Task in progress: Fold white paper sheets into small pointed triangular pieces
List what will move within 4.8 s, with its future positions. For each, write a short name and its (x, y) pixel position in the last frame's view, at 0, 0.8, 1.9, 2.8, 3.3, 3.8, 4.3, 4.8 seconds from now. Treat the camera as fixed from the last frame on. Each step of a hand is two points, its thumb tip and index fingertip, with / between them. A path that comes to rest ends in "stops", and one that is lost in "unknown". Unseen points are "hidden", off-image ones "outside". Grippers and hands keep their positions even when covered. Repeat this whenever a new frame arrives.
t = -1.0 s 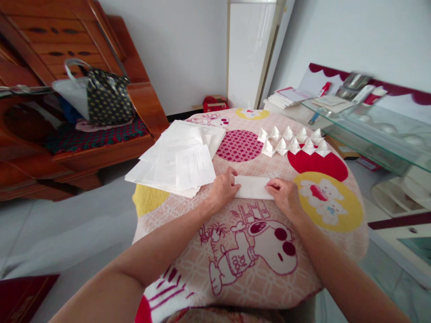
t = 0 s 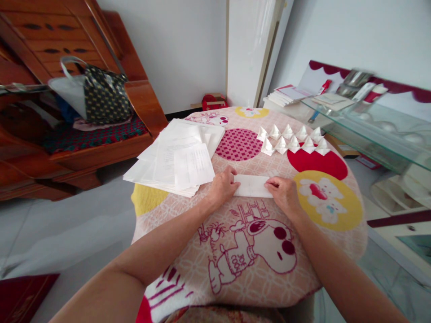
left hand: (235, 183)/(236, 176) (237, 185)/(250, 184) (247, 195)/(256, 190) (247, 195)/(254, 185) (249, 194)/(254, 184) (231, 194)/(250, 188) (242, 199)/(249, 185) (245, 194)/(247, 192)
right hand: (267, 184)/(264, 188) (266, 184)/(264, 187) (268, 179)/(264, 184) (266, 198)/(265, 200) (260, 194)/(259, 195) (260, 196)/(259, 199) (259, 197)/(256, 199) (256, 195)/(254, 198)

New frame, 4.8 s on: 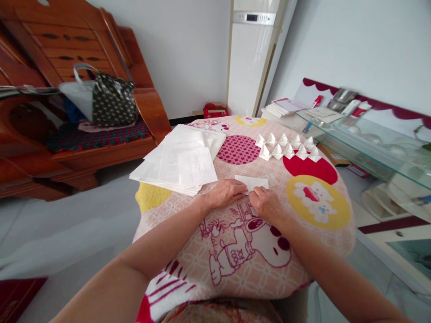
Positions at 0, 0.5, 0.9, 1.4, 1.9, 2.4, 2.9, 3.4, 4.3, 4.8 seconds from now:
small folded white paper: (252, 183) (250, 182) (250, 180) (250, 179) (251, 184) (251, 192) stops
left hand: (244, 195)/(246, 194) (243, 187)/(242, 191) (242, 186)/(241, 188) (237, 181)/(240, 169) (240, 186)/(244, 188) (240, 200)/(245, 203) (243, 196)/(243, 200) (241, 186)/(241, 177) stops
right hand: (254, 196)/(252, 200) (258, 191)/(255, 196) (258, 186)/(257, 186) (264, 185)/(258, 188) (263, 187)/(255, 187) (263, 198)/(253, 202) (260, 202)/(262, 207) (260, 194)/(259, 185) (260, 195)/(256, 196) (260, 196)/(256, 196)

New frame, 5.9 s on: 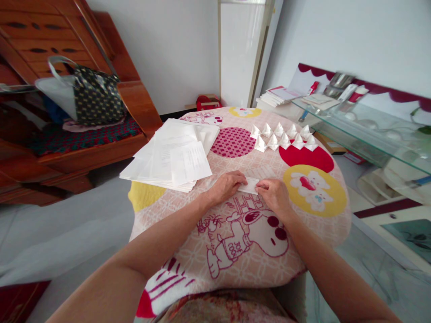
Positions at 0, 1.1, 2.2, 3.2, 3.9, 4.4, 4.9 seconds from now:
left hand: (239, 184)/(247, 186) (241, 189)/(252, 188) (245, 189)/(247, 188) (236, 172)/(236, 173) (240, 178)/(233, 181) (242, 179)/(235, 181) (248, 185)/(246, 185)

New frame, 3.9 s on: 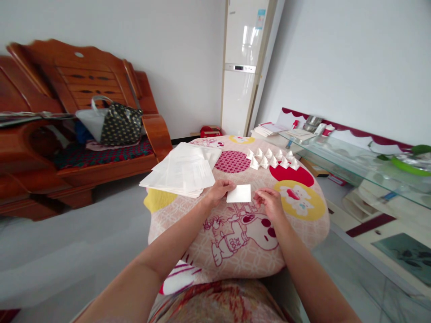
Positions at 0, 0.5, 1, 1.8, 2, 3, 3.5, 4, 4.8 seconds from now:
small folded white paper: (240, 194) (241, 194) (249, 191) (246, 191) (248, 193) (247, 202) stops
left hand: (239, 186)/(233, 190) (240, 187)/(235, 190) (245, 191)/(244, 192) (241, 196)/(247, 188) (240, 201)/(243, 204) (243, 205)/(236, 208) (240, 205)/(237, 206) stops

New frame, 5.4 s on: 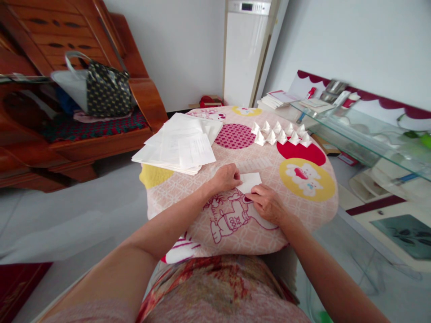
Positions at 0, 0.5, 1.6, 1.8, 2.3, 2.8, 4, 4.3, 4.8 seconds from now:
left hand: (239, 181)/(237, 182) (239, 182)/(238, 182) (239, 181)/(238, 182) (238, 181)/(237, 181) (237, 182)/(241, 175) (227, 179)/(240, 172) (234, 183)/(242, 170) (234, 183)/(242, 170) (237, 185)/(241, 187)
right hand: (254, 199)/(244, 201) (258, 196)/(247, 197) (254, 198)/(243, 196) (251, 197)/(241, 194) (249, 195)/(240, 194) (249, 196)/(240, 196) (255, 198)/(250, 200) (256, 194)/(247, 192) (258, 195)/(254, 199)

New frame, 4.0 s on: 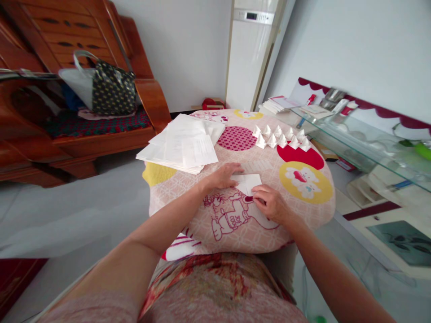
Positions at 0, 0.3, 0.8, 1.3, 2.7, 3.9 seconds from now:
left hand: (235, 184)/(243, 171) (235, 184)/(243, 171) (238, 185)/(241, 188) (239, 195)/(244, 201) (241, 199)/(248, 202) (241, 200)/(249, 202)
right hand: (256, 198)/(250, 201) (256, 195)/(248, 193) (258, 196)/(254, 200) (255, 185)/(253, 191) (250, 183)/(249, 187) (253, 192)/(251, 189)

